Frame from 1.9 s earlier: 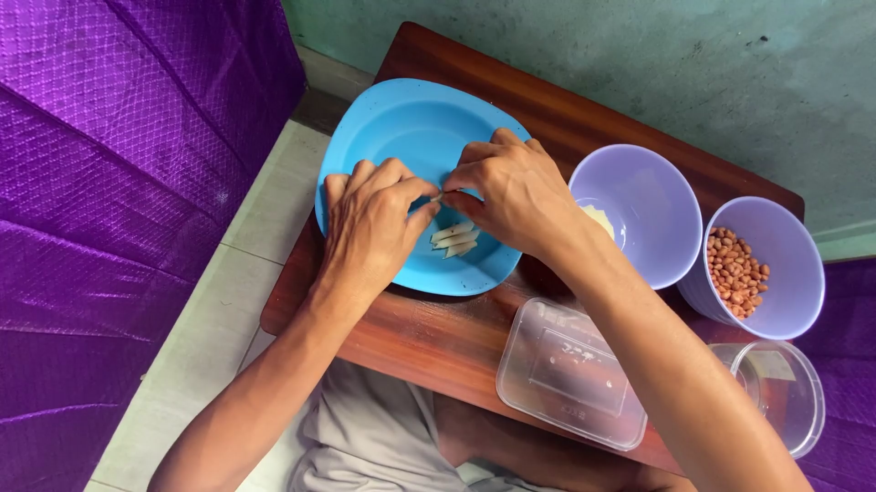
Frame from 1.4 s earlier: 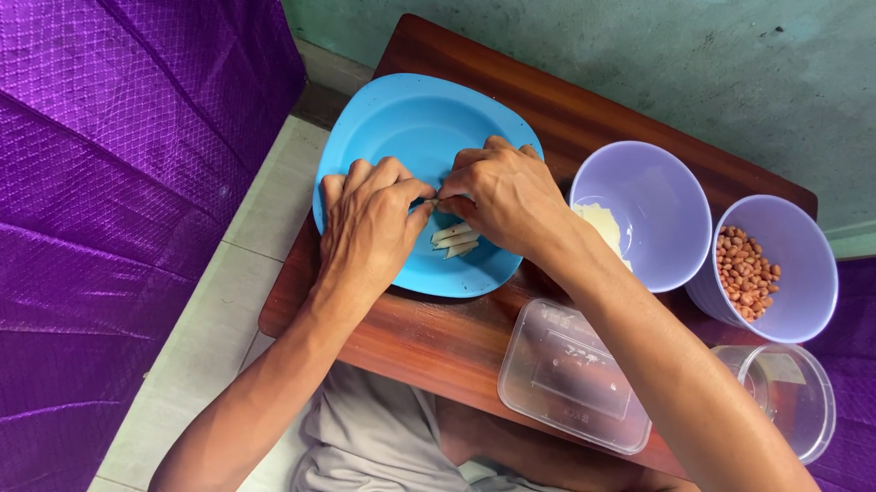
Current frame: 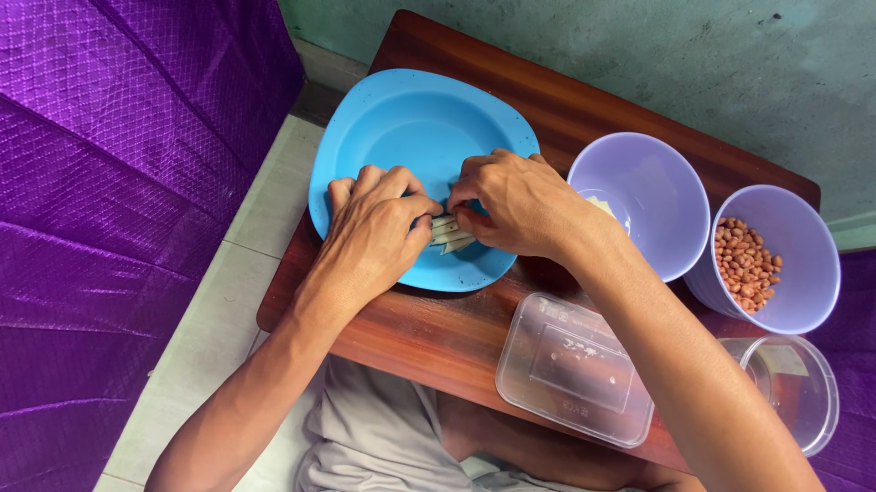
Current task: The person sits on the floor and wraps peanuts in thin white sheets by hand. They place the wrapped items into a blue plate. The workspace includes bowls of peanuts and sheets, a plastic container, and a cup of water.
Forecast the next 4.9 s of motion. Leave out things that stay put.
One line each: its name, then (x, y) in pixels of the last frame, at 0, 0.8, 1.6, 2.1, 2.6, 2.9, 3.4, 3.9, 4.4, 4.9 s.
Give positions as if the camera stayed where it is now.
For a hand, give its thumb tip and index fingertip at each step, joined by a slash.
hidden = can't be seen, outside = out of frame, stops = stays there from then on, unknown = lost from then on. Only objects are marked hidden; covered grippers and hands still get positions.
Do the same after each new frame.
thin white wrapper sheet: hidden hidden hidden hidden (622, 231) (658, 300) (605, 362) (576, 360) (566, 369) (568, 366)
left hand: (423, 222)/(426, 224) (539, 238)/(560, 221) (576, 238)/(577, 229) (581, 228)/(578, 227) (668, 231)/(648, 228) (715, 311)/(710, 312) (682, 378)/(679, 375) (594, 364)/(604, 340) (586, 372)/(593, 350) (589, 362)/(588, 345)
right hand: (452, 218)/(467, 224) (705, 251)/(685, 241) (705, 289)/(710, 263) (700, 291)/(704, 265) (718, 294)/(724, 267) (726, 339)/(750, 290) (654, 386)/(694, 351) (631, 390)/(638, 381) (615, 385)/(618, 376) (652, 386)/(655, 408)

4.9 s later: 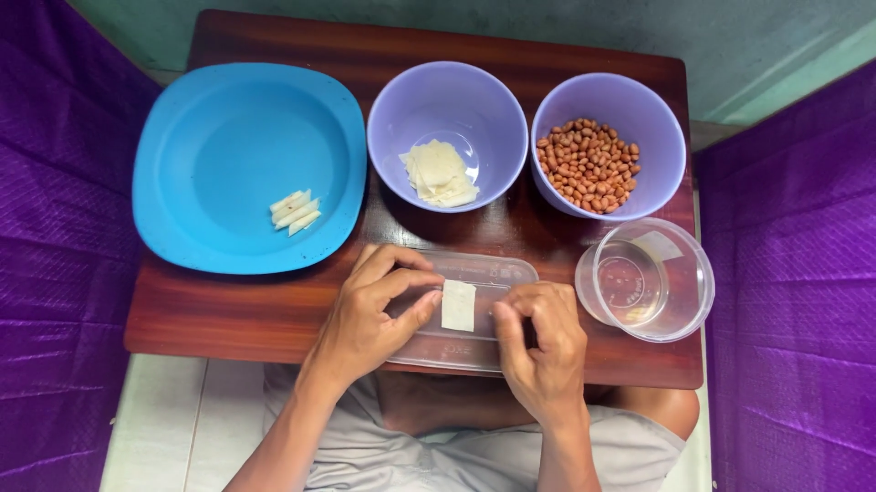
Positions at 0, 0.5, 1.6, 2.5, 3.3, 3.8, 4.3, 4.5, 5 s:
reddish-brown peanut: hidden hidden hidden hidden hidden (600, 147) (562, 253) (543, 306) (459, 327)
left hand: (440, 296)/(441, 280) (409, 299)/(416, 293) (386, 299)/(392, 292) (553, 159)/(576, 141) (539, 190)/(563, 186) (540, 187)/(571, 173) (576, 180)/(594, 154) (589, 188)/(590, 173) (455, 326)/(455, 319)
right hand: (503, 302)/(511, 323) (531, 302)/(528, 337) (514, 296)/(509, 323) (649, 190)/(648, 167) (612, 155)/(618, 159) (614, 144)/(598, 148) (626, 225)/(610, 217) (536, 317)/(537, 305) (472, 335)/(467, 329)

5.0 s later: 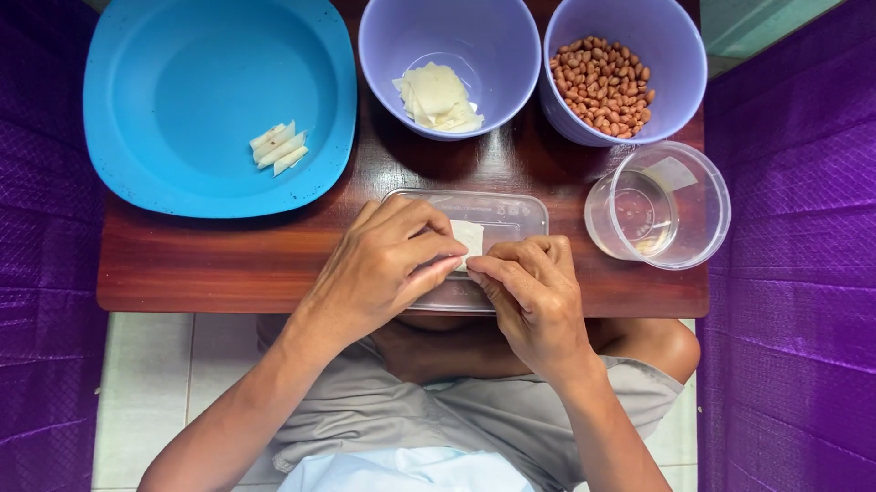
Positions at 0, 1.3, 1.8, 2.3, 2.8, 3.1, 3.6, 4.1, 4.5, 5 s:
right hand: (477, 270)/(472, 263) (469, 264)/(463, 260) (471, 275)/(470, 275) (473, 268)/(467, 264) (467, 258)/(465, 258) (465, 256)/(465, 254) (471, 259)/(466, 255) (469, 252)/(467, 252) (470, 259)/(465, 257) (470, 253)/(463, 242)

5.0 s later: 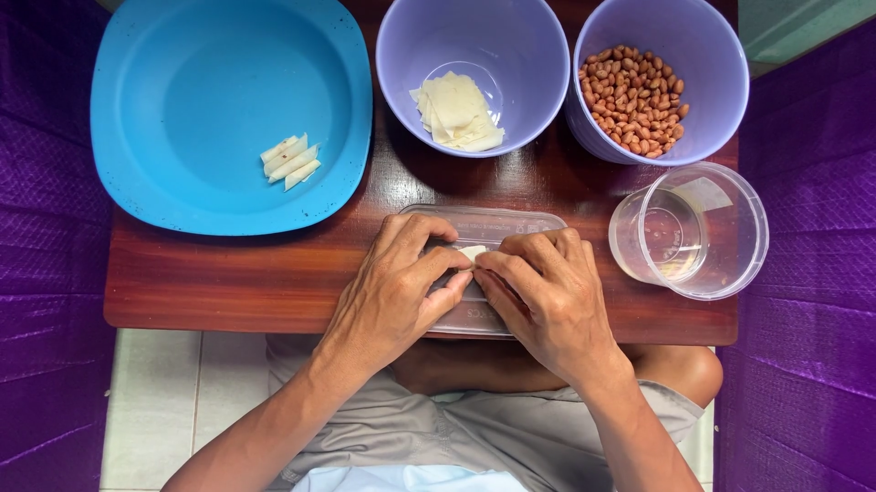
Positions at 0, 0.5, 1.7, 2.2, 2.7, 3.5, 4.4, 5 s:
thin white wrapper sheet: (472, 256) (468, 258) (460, 257) (486, 261) (546, 279) (532, 272) (430, 270) (294, 236)
left hand: (465, 275)/(462, 267) (466, 275)/(462, 260) (461, 271)/(461, 250) (446, 258)/(447, 234) (557, 298)/(566, 270) (554, 293)/(547, 276) (438, 288)/(425, 274) (276, 258)/(252, 235)
right hand: (487, 274)/(480, 263) (490, 271)/(481, 266) (486, 265)/(475, 258) (500, 264)/(488, 257) (556, 285)/(536, 288) (558, 296)/(559, 268) (437, 287)/(440, 272) (269, 263)/(247, 179)

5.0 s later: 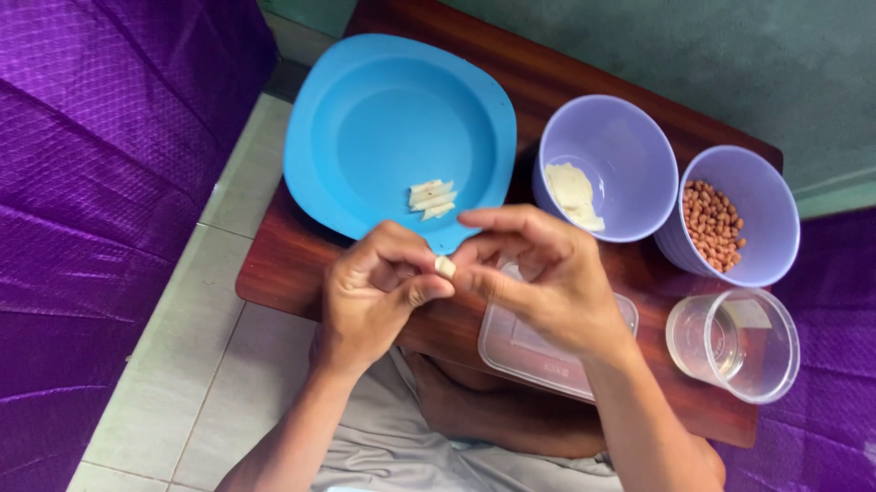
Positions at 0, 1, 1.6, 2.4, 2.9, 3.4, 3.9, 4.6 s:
thin white wrapper sheet: (445, 267) (416, 178) (420, 180) (426, 175) stops
white wrapper sheet with small hole: hidden hidden hidden hidden hidden hidden (651, 214) (603, 318)
left hand: (456, 284)/(439, 260) (402, 177)/(410, 143) (407, 180)/(414, 149) (625, 185)/(635, 184) (536, 181)/(567, 181) (551, 187)/(580, 169) (687, 207)/(682, 209) (621, 317)/(639, 298)
right hand: (453, 287)/(457, 217) (434, 171)/(394, 115) (431, 169)/(397, 124) (695, 214)/(696, 179) (688, 225)/(706, 187) (687, 224)/(705, 188) (715, 234)/(752, 192) (631, 345)/(646, 308)

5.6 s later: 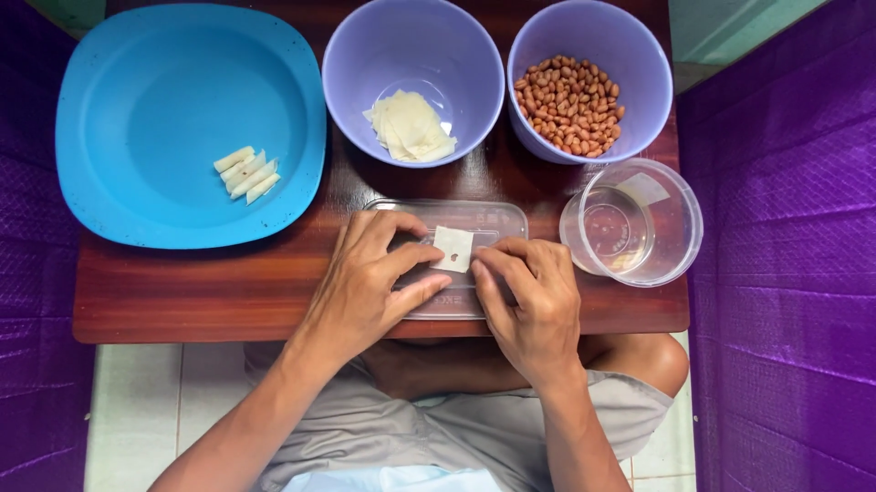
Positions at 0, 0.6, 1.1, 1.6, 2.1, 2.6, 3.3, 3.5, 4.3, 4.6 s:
reddish-brown peanut: hidden hidden hidden hidden hidden hidden (598, 95) (604, 92) (512, 214) (476, 261)
left hand: (443, 277)/(437, 260) (455, 282)/(449, 275) (527, 96)/(542, 92) (530, 99)/(536, 98) (528, 98)/(535, 97) (528, 95)/(535, 89) (528, 103)/(539, 97) (544, 101)/(550, 95) (609, 87)/(550, 125) (480, 244)/(474, 242)
right hand: (477, 262)/(477, 255) (502, 288)/(499, 285) (542, 142)/(551, 92) (572, 86)/(566, 76) (583, 106)/(572, 98) (561, 98)/(555, 89) (600, 105)/(592, 87) (616, 95)/(601, 95) (538, 257)/(525, 247) (480, 272)/(474, 262)

